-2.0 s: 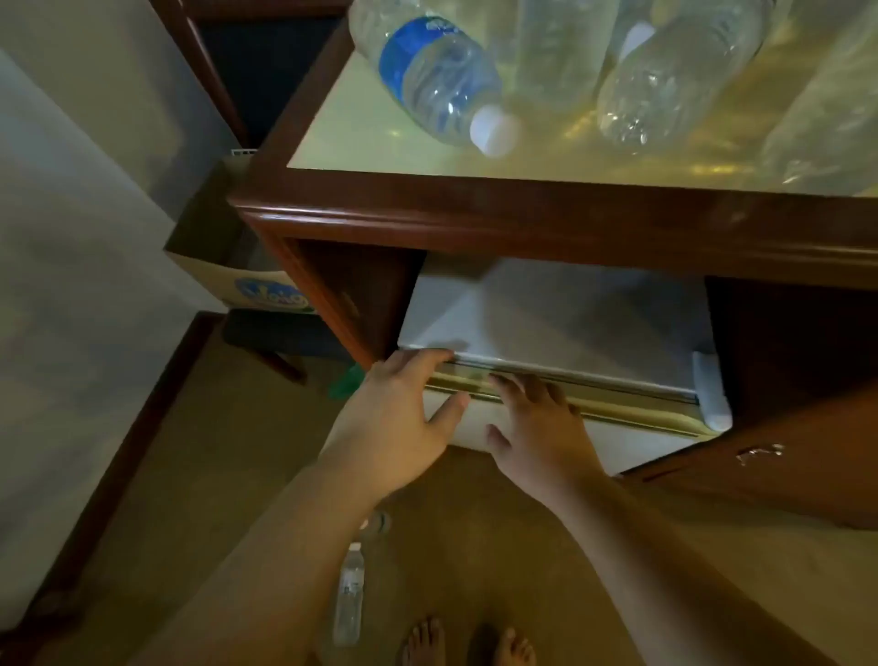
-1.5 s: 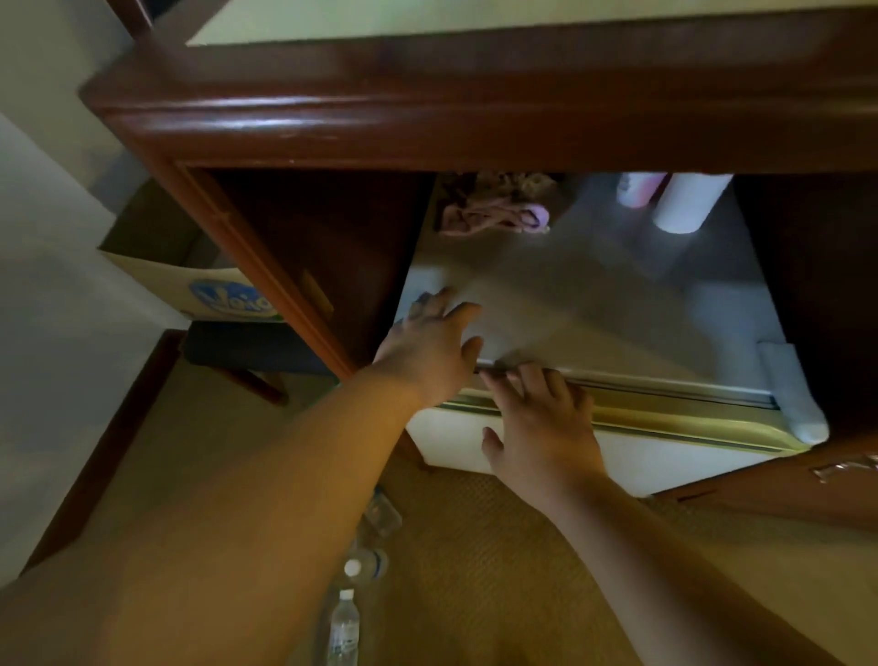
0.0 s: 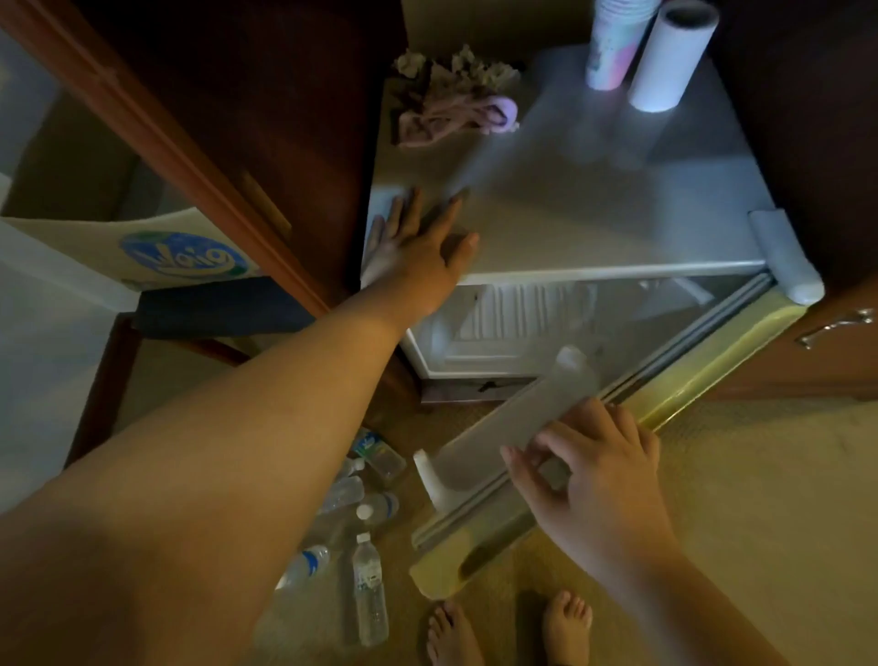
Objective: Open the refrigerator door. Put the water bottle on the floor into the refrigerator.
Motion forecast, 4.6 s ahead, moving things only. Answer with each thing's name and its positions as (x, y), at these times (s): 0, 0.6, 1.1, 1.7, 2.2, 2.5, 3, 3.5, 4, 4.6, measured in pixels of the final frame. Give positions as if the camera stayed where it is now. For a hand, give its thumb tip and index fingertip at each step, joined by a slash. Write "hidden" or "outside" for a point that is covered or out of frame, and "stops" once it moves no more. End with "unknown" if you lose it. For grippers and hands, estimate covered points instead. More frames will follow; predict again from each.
white mini fridge door: (590, 433) (662, 517) (766, 537) (872, 552) (692, 392) stops
water bottle with white-green label: (369, 589) (369, 589) (369, 589) (369, 589) (369, 589) (369, 589) (369, 589) (369, 589) (373, 553) (372, 565)
water bottle with blue label: (379, 509) (379, 509) (379, 509) (379, 509) (379, 509) (379, 509) (379, 509) (379, 509) (374, 508) (395, 516)
left hand: (469, 239)/(458, 192) (464, 259)/(447, 222) (499, 281)/(475, 235) (506, 297)/(480, 243) (412, 472)/(378, 412) (330, 561)/(315, 525) (306, 653)/(298, 644) (332, 575)/(325, 567) (373, 548)/(351, 533) (375, 560)/(361, 550)
right hand: (510, 455)/(534, 464) (702, 550)/(782, 494) outside (869, 562)/outside (513, 504)/(528, 406) (407, 539)/(392, 462) (353, 597)/(324, 550) (348, 552)/(321, 523) (364, 521)/(352, 510) (384, 531)/(374, 515)

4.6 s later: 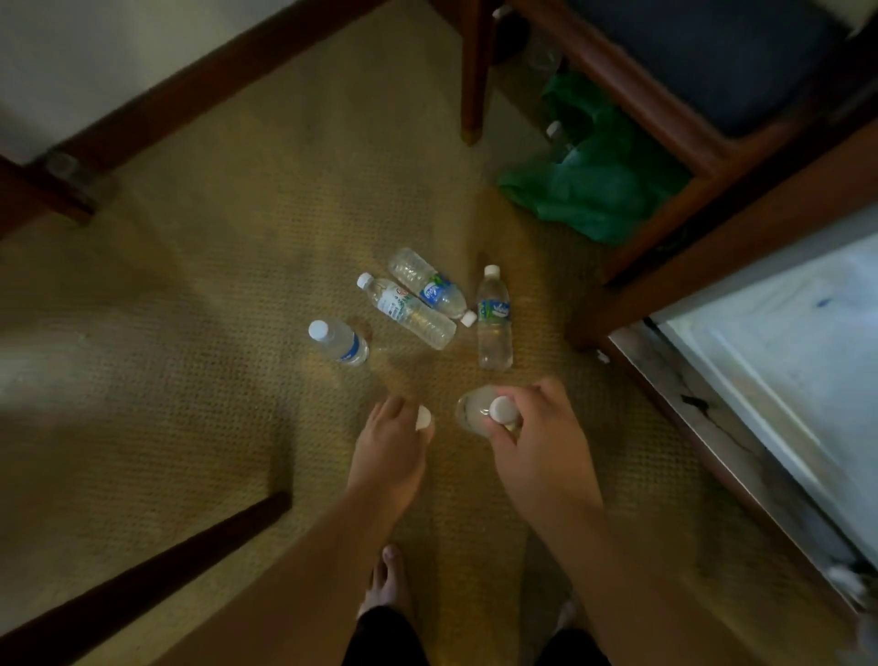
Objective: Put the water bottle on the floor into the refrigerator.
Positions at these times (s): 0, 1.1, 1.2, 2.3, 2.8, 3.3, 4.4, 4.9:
water bottle with white-green label: (416, 423) outside outside outside outside outside outside outside
water bottle with blue label: (487, 411) outside outside outside outside outside outside outside
left hand: (427, 425)/(420, 399) outside outside outside outside outside outside outside
right hand: (487, 421)/(493, 393) outside outside outside outside outside outside outside

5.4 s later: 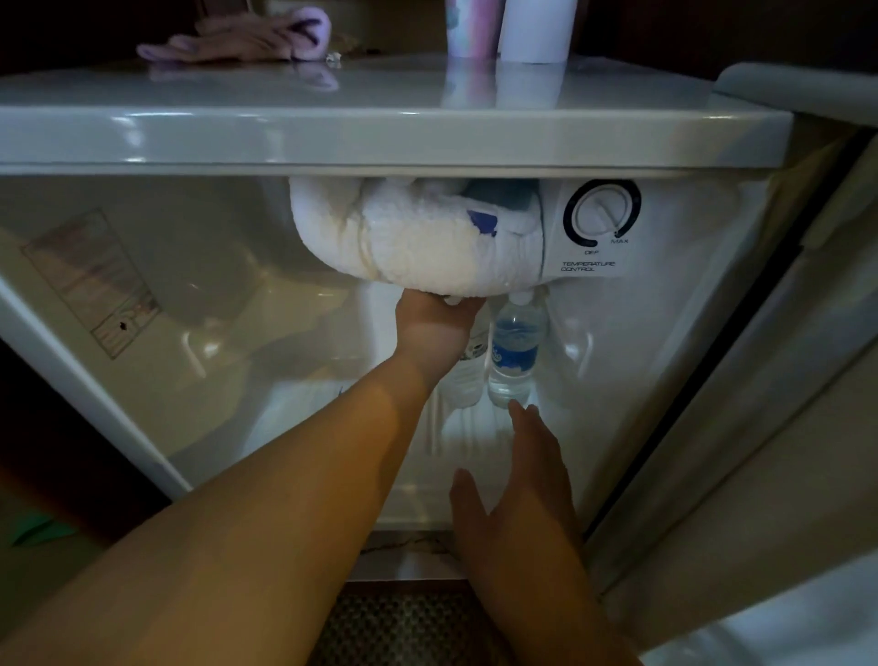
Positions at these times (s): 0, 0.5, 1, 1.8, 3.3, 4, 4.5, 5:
water bottle with blue label: hidden hidden hidden outside outside outside outside (206, 507)
water bottle with white label: hidden hidden hidden outside outside outside outside (355, 423)
left hand: (492, 291)/(471, 274) (499, 344)/(461, 300) (345, 445)/(328, 419) outside outside outside outside (233, 416)/(212, 380)
right hand: (456, 466)/(518, 388) (463, 467)/(519, 395) (352, 476)/(396, 398) outside outside outside outside/(103, 567) (330, 403)/(363, 352)

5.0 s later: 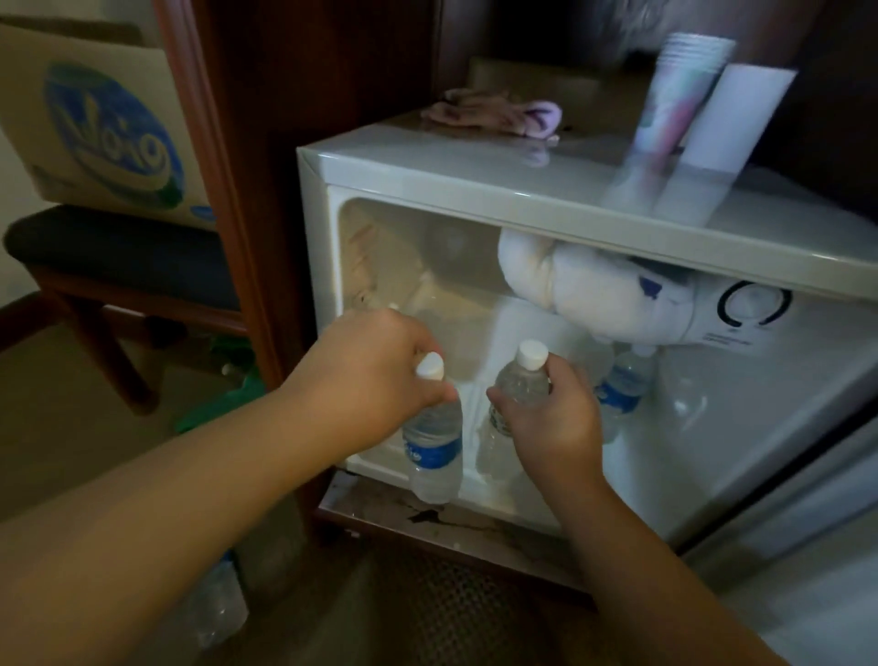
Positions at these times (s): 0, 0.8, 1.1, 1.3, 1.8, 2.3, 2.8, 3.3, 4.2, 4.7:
water bottle with blue label: (432, 437) (465, 388) (471, 385) (475, 386) (484, 371) (491, 358) (500, 348) (494, 363) stops
water bottle with white label: (514, 412) (533, 366) (535, 366) (532, 367) (536, 363) (538, 363) (538, 365) (543, 354) stops
left hand: (464, 381)/(442, 353) (482, 342)/(469, 334) (485, 339)/(475, 338) (496, 340)/(482, 316) (499, 383)/(494, 322) (498, 370)/(497, 307) (508, 358)/(503, 290) (502, 379)/(479, 299) (102, 579)/(108, 543) (110, 612)/(142, 555)
right hand: (492, 392)/(524, 361) (514, 358)/(555, 327) (511, 383)/(556, 362) (511, 393)/(545, 386) (518, 391)/(545, 388) (521, 393)/(541, 396) (528, 402)/(539, 412) (517, 406)/(533, 401) (180, 593)/(202, 555) (230, 654)/(264, 574)

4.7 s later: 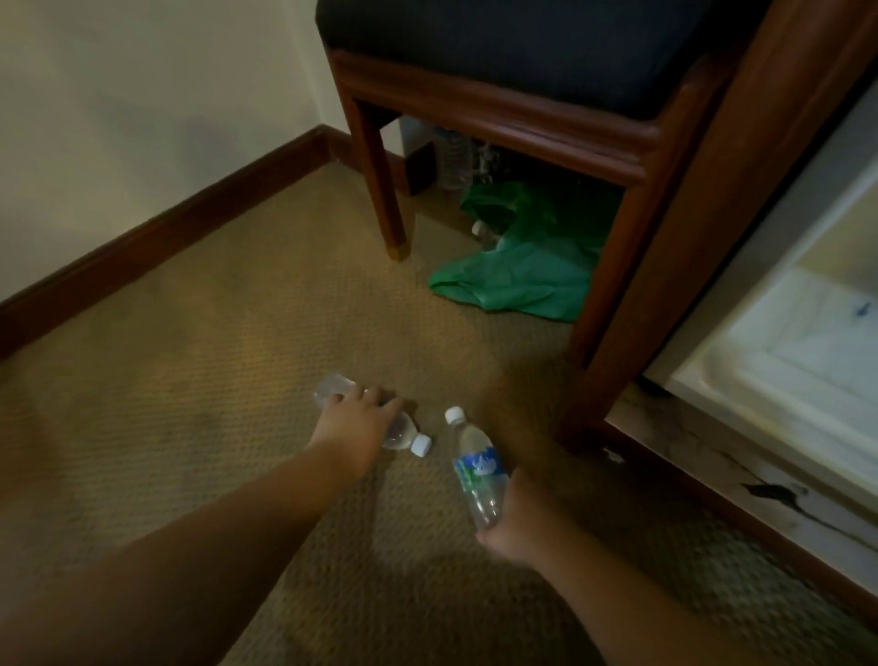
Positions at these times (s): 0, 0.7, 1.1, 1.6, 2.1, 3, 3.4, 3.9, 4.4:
water bottle with blue-green label: (477, 471) (584, 579) (666, 602) outside outside outside outside stops
water bottle with blue-green label: (370, 415) (434, 500) (528, 532) hidden hidden outside outside outside outside
left hand: (375, 438)/(400, 396) (490, 516)/(487, 483) (592, 501)/(565, 484) unknown
right hand: (478, 530)/(510, 461) (538, 504)/(564, 483) (648, 572)/(665, 537) outside outside outside outside outside outside

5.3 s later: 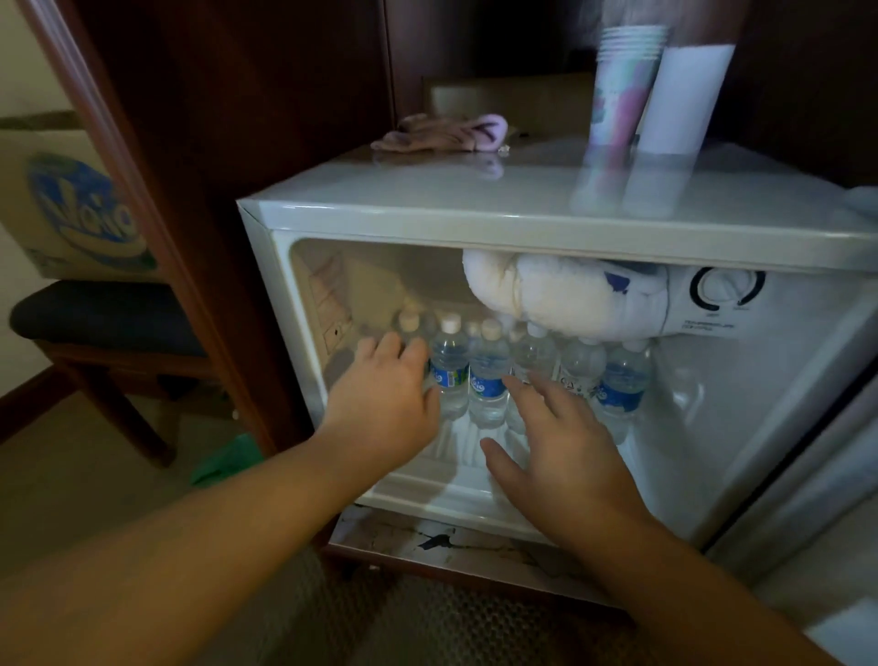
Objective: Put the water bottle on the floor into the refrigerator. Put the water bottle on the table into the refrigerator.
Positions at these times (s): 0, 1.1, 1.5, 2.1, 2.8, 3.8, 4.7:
water bottle with blue label: hidden outside outside outside outside hidden (179, 445)

